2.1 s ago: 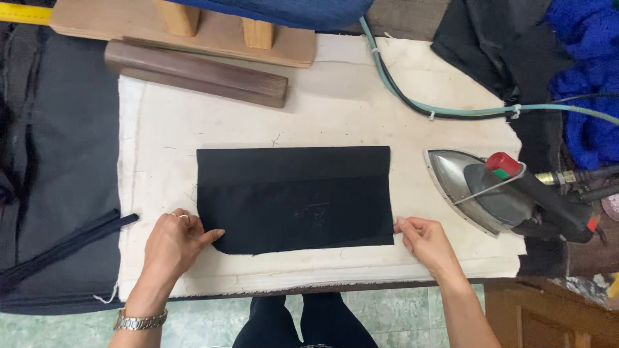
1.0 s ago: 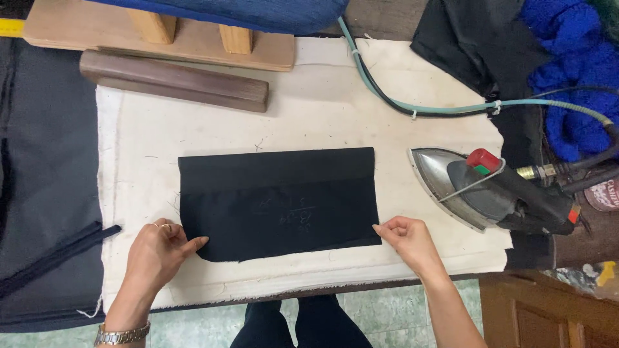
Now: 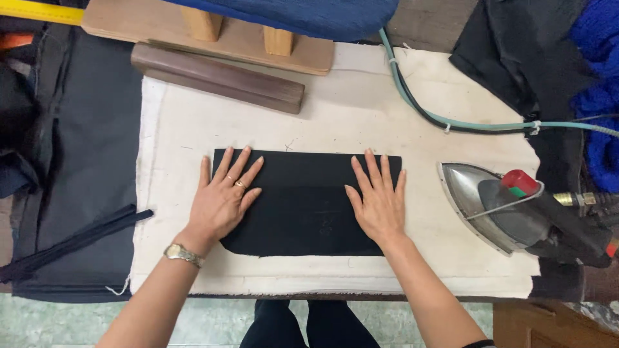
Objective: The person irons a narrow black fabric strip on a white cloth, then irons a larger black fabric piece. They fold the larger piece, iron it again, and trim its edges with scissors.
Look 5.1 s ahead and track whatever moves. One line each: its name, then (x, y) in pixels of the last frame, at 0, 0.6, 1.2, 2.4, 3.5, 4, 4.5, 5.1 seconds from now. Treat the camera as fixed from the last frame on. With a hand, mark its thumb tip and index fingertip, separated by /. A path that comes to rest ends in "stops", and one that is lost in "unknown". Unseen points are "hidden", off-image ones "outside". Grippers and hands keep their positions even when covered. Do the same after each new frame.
left hand: (260, 190)/(263, 160) (225, 218)/(243, 208) (261, 228)/(274, 223) (309, 235)/(322, 229) (310, 219)/(322, 203) (291, 203)/(282, 167) (240, 188)/(228, 154) (230, 231)/(232, 216)
right hand: (346, 188)/(352, 159) (348, 185)/(353, 156) (420, 210)/(402, 202) (427, 243)/(422, 237) (398, 210)/(389, 197) (332, 198)/(341, 167) (411, 196)/(433, 159) (502, 203)/(501, 204)

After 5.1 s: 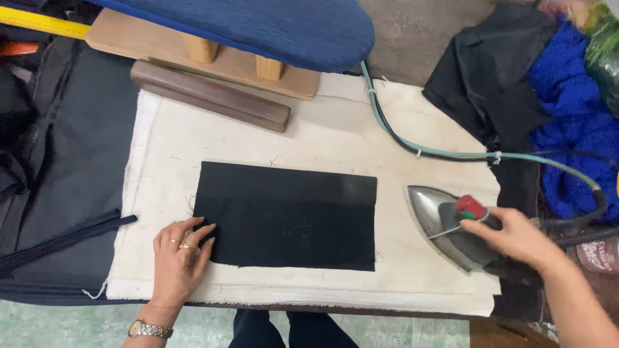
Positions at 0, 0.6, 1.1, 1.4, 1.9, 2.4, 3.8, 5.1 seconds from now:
steam iron: (474, 232) (303, 240) (402, 251) (402, 251) (386, 251) (384, 250) (246, 250) (322, 225)
left hand: (210, 240)/(213, 225) (202, 235)/(209, 225) (208, 239)/(213, 222) (242, 239)/(262, 229) (260, 245)/(280, 229) (258, 238)/(279, 216) (154, 206)/(159, 189) (213, 258)/(213, 245)
right hand: (464, 224)/(464, 225) (274, 266)/(303, 235) (386, 274)/(405, 254) (385, 274)/(406, 252) (370, 269)/(391, 250) (367, 267)/(387, 244) (200, 273)/(245, 249) (293, 232)/(314, 226)

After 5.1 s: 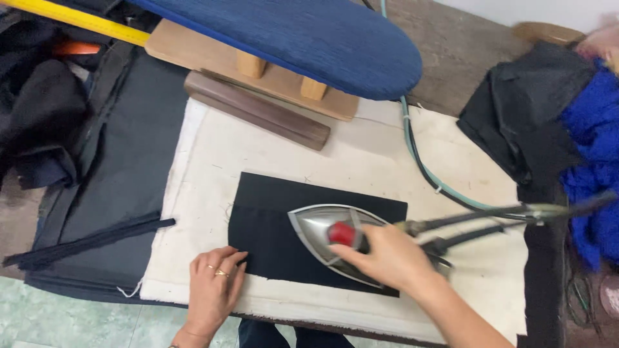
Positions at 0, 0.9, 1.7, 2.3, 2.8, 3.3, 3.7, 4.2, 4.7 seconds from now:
black fabric piece: (285, 230) (285, 230) (285, 230) (285, 230) (285, 230) (306, 227) (338, 180) (338, 219) (344, 221)
steam iron: (363, 246) (340, 207) (470, 254) (518, 280) (536, 280) stops
dark wooden clapper block: (256, 110) (256, 110) (281, 179) (347, 194) (262, 123) stops
left hand: (243, 266)/(245, 252) (251, 141)/(260, 112) (287, 202)/(301, 171) (349, 214)/(363, 185) (266, 147)/(274, 132) (242, 174)/(240, 169) (232, 195)/(242, 190) (260, 249)/(272, 227) (287, 220)/(275, 185)
right hand: (331, 249)/(348, 245) (302, 195)/(330, 203) (439, 224)/(453, 246) (500, 256)/(515, 262) (405, 203)/(402, 195) (396, 200)/(397, 200) (462, 235)/(458, 227) (407, 269)/(401, 252) (384, 247)/(399, 221)

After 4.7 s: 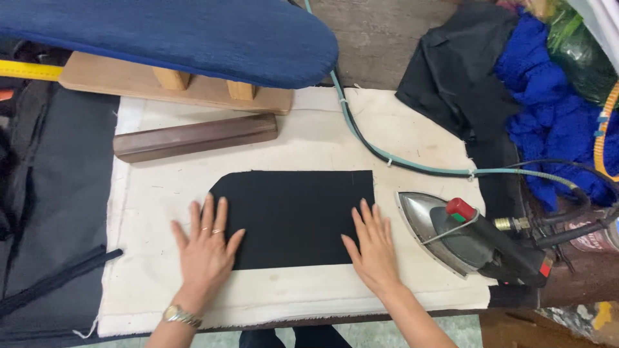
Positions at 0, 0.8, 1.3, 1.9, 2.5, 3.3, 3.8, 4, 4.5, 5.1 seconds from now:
black fabric piece: (293, 218) (293, 218) (293, 218) (293, 218) (340, 164) (284, 228) (295, 190) (279, 232) stops
steam iron: (469, 237) (469, 237) (469, 237) (466, 238) (462, 198) stops
left hand: (243, 232)/(223, 200) (338, 250)/(352, 223) (339, 253)/(356, 225) (342, 247)/(360, 220) (325, 246)/(330, 185) (204, 253)/(188, 225) (181, 219)/(175, 187) (193, 264)/(192, 238) (275, 262)/(280, 227) (223, 248)/(209, 216)
right hand: (345, 238)/(354, 209) (473, 238)/(488, 220) (447, 173)/(447, 181) (462, 244)/(470, 227) (492, 182)/(488, 177) (360, 272)/(375, 282) (405, 223)/(415, 225) (368, 263)/(377, 267) (274, 260)/(284, 227) (480, 240)/(503, 220)

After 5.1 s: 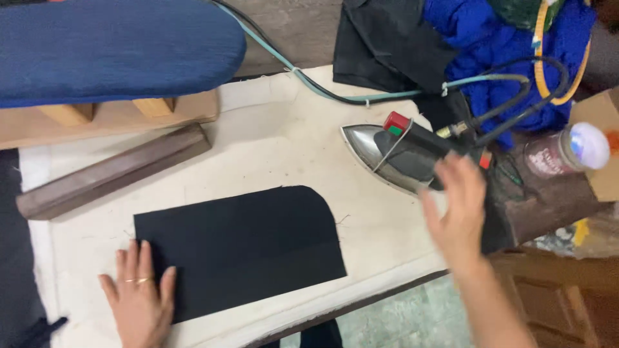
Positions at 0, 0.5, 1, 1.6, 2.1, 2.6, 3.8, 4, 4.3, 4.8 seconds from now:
steam iron: (408, 158) (404, 162) (358, 247) (256, 270) (175, 281) (320, 248) (321, 148) (288, 129) (284, 126) (284, 126)
dark wooden clapper block: (114, 171) (114, 171) (114, 171) (114, 171) (119, 160) (138, 221) (265, 251) (267, 253) (269, 250) (263, 255)
left hand: (172, 273)/(145, 245) (161, 320)/(150, 302) (172, 309)/(160, 287) (146, 313)/(141, 289) (113, 188)/(100, 150) (148, 246)/(134, 209) (262, 267)/(258, 234) (264, 268)/(259, 236) (264, 265)/(261, 234) (257, 272)/(250, 241)
right hand: (424, 190)/(439, 165) (381, 152)/(406, 164) (332, 263)/(351, 241) (210, 296)/(255, 273) (103, 319)/(171, 285) (284, 262)/(322, 250) (291, 129)/(315, 127) (252, 108)/(285, 109) (368, 128)/(364, 107) (500, 185)/(502, 169)

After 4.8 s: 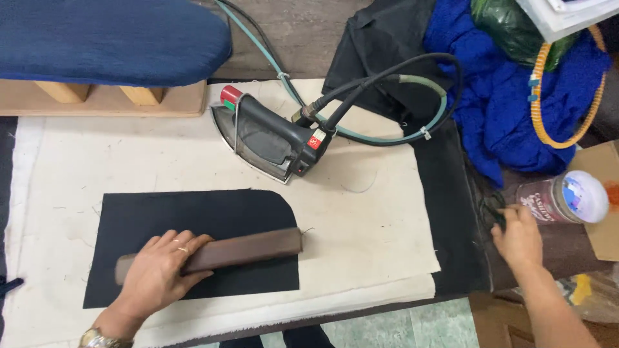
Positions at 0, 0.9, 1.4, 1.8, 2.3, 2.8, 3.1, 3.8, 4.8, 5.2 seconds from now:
black fabric piece: (196, 230) (196, 230) (196, 230) (183, 233) (182, 233) (184, 236) (188, 237) (182, 241) stops
dark wooden clapper block: (210, 255) (79, 154) stops
green-handled scissors: (497, 213) (465, 320) (337, 334) (330, 347) (320, 329) (310, 329) (302, 325) (307, 314) (384, 237) (379, 222)
left hand: (211, 272)/(212, 240) (110, 221)/(89, 193) (262, 288)/(278, 273) (259, 272)/(260, 270) (237, 271)/(235, 269) (258, 283)/(259, 280) (268, 282)/(267, 280) (258, 241)/(258, 205) (247, 293)/(265, 279) (271, 281)/(281, 257)
right hand: (496, 229)/(500, 212) (456, 339)/(446, 331) outside/(335, 347) outside (296, 319)/(291, 326) outside/(314, 347) (307, 343)/(287, 339) (299, 315)/(297, 302) (376, 266)/(397, 245) (384, 253)/(393, 222)

